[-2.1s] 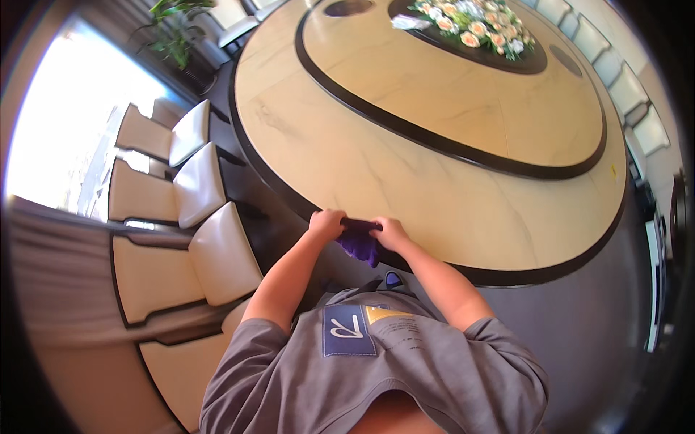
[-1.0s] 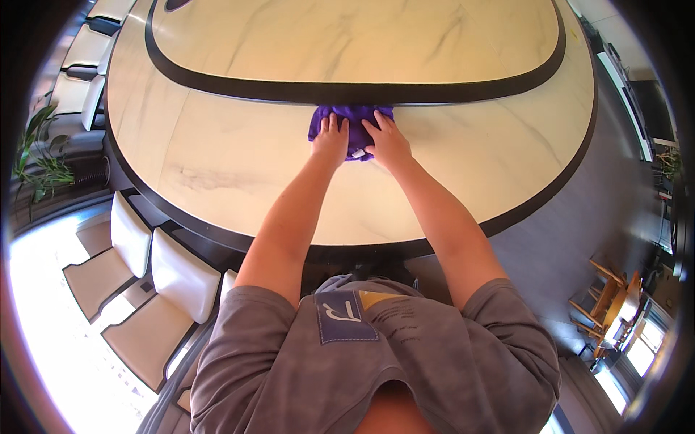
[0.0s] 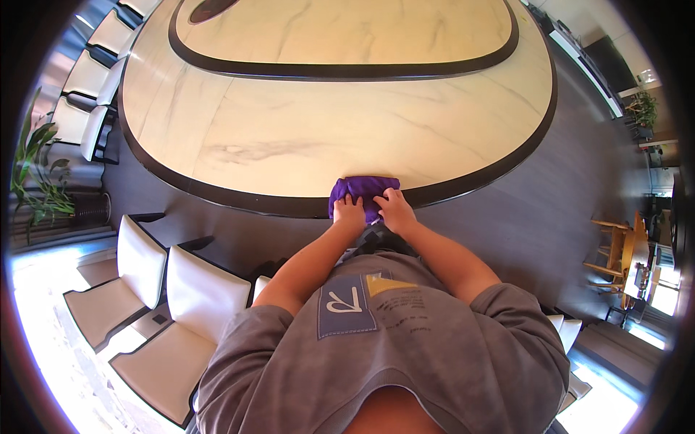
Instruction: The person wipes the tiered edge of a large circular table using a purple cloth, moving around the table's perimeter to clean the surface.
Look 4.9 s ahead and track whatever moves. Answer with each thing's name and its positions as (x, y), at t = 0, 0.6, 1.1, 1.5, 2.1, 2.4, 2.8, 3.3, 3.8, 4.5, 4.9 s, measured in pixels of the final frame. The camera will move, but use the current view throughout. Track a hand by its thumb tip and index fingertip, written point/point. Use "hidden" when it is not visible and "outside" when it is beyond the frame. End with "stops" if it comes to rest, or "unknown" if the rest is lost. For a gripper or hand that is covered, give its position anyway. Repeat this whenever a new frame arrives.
purple cleaning cloth: (364, 196) (338, 108) (325, 144) (305, 196) (302, 113) (305, 110) (275, 174) (267, 169) (278, 105) (234, 176) (240, 163)
left hand: (365, 224)/(357, 196) (339, 122)/(334, 105) (313, 154)/(316, 150) (301, 216)/(300, 197) (296, 139)/(297, 111) (296, 129)/(300, 107) (262, 206)/(267, 173) (253, 209)/(259, 170) (269, 132)/(272, 102) (218, 210)/(228, 176) (226, 196)/(236, 163)
right hand: (380, 213)/(375, 199) (353, 114)/(352, 105) (341, 155)/(336, 143) (318, 213)/(315, 199) (304, 137)/(311, 112) (305, 131)/(313, 106) (273, 204)/(280, 176) (255, 195)/(274, 167) (262, 126)/(285, 102) (219, 201)/(241, 179) (220, 182)/(245, 162)

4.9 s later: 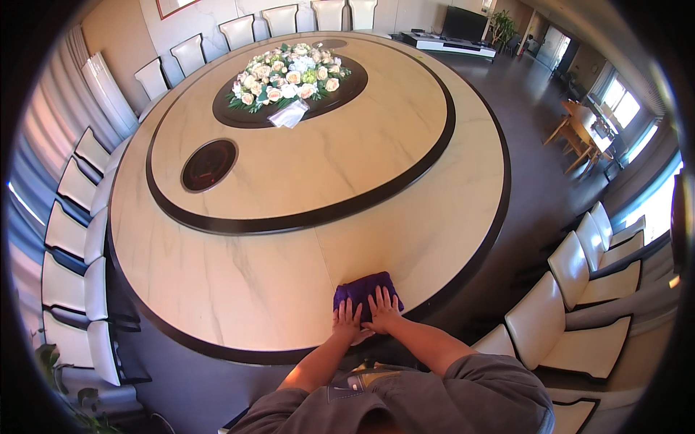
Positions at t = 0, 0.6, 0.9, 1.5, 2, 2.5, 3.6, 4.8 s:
purple cleaning cloth: (366, 298) (345, 239) (346, 273) (343, 311) (322, 249) (329, 279) (308, 249) (313, 315)
left hand: (372, 333)/(359, 303) (349, 266)/(336, 240) (351, 308)/(336, 279) (350, 345)/(336, 314) (327, 272)/(312, 245) (335, 312)/(320, 283) unknown
right hand: (362, 325)/(371, 294) (341, 260)/(349, 234) (344, 301)/(351, 273) (342, 340)/(349, 307) (316, 267)/(324, 236) unknown

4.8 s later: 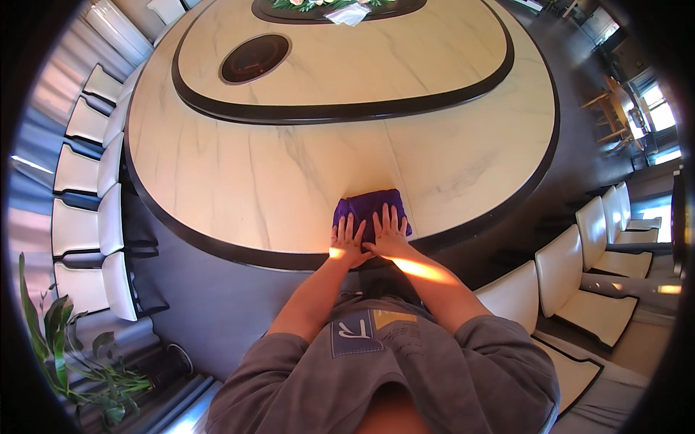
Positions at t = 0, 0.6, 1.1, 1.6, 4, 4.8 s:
purple cleaning cloth: (371, 216) (352, 155) (343, 192) (335, 234) (312, 159) (285, 233)
left hand: (375, 254)/(362, 220) (349, 193)/(342, 161) (341, 232)/(331, 197) (328, 262)/(325, 232) (319, 183)/(306, 154) (296, 272)/(292, 241)
right hand: (365, 246)/(376, 213) (344, 180)/(356, 151) (335, 224)/(347, 193) unknown

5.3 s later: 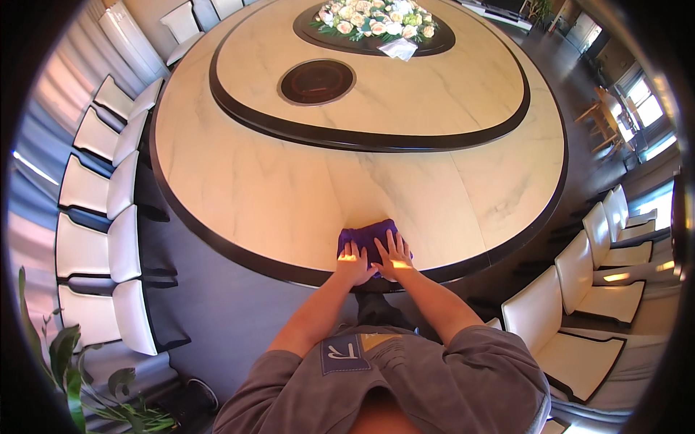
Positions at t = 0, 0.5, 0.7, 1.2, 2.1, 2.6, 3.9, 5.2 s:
purple cleaning cloth: (371, 245) (378, 178) (376, 178) (361, 249) (355, 176) (347, 208) (327, 173) (300, 200)
left hand: (375, 268)/(363, 246) (379, 193)/(367, 177) (376, 196)/(365, 176) (357, 277)/(352, 247) (347, 203)/(347, 174) (337, 235)/(340, 205) (319, 191)/(321, 169) (289, 218)/(294, 196)
right hand: (373, 265)/(377, 239) (375, 189)/(382, 171) (375, 194)/(380, 172) (357, 273)/(369, 247) (349, 190)/(359, 169) unknown

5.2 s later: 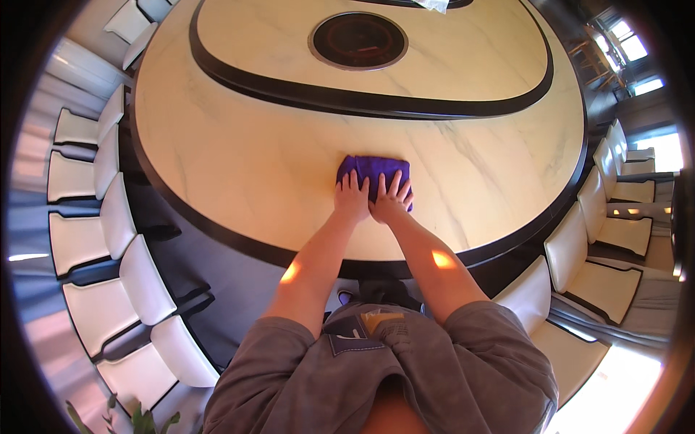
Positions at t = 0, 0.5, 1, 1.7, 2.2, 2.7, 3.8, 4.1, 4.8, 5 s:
purple cleaning cloth: (374, 181) (370, 138) (347, 222) (340, 161) (337, 130) (315, 212) (310, 126) (297, 150) (262, 208) (272, 167)
left hand: (366, 205)/(364, 177) (364, 158)/(360, 133) (335, 249)/(335, 219) (332, 185)/(330, 159) (329, 145)/(327, 123) (307, 237)/(305, 208) unknown
right hand: (365, 203)/(383, 175) (365, 155)/(377, 130) unknown

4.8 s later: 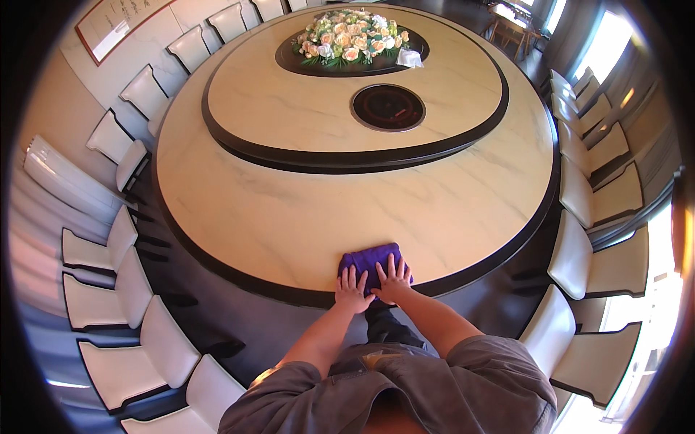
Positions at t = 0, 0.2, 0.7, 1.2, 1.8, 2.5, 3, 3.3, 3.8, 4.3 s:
purple cleaning cloth: (372, 269) (364, 232) (353, 194) (351, 272) (342, 238) (331, 216) (313, 279) (315, 257) (317, 193) (312, 224)
left hand: (375, 296)/(363, 271) (366, 259)/(355, 236) unknown

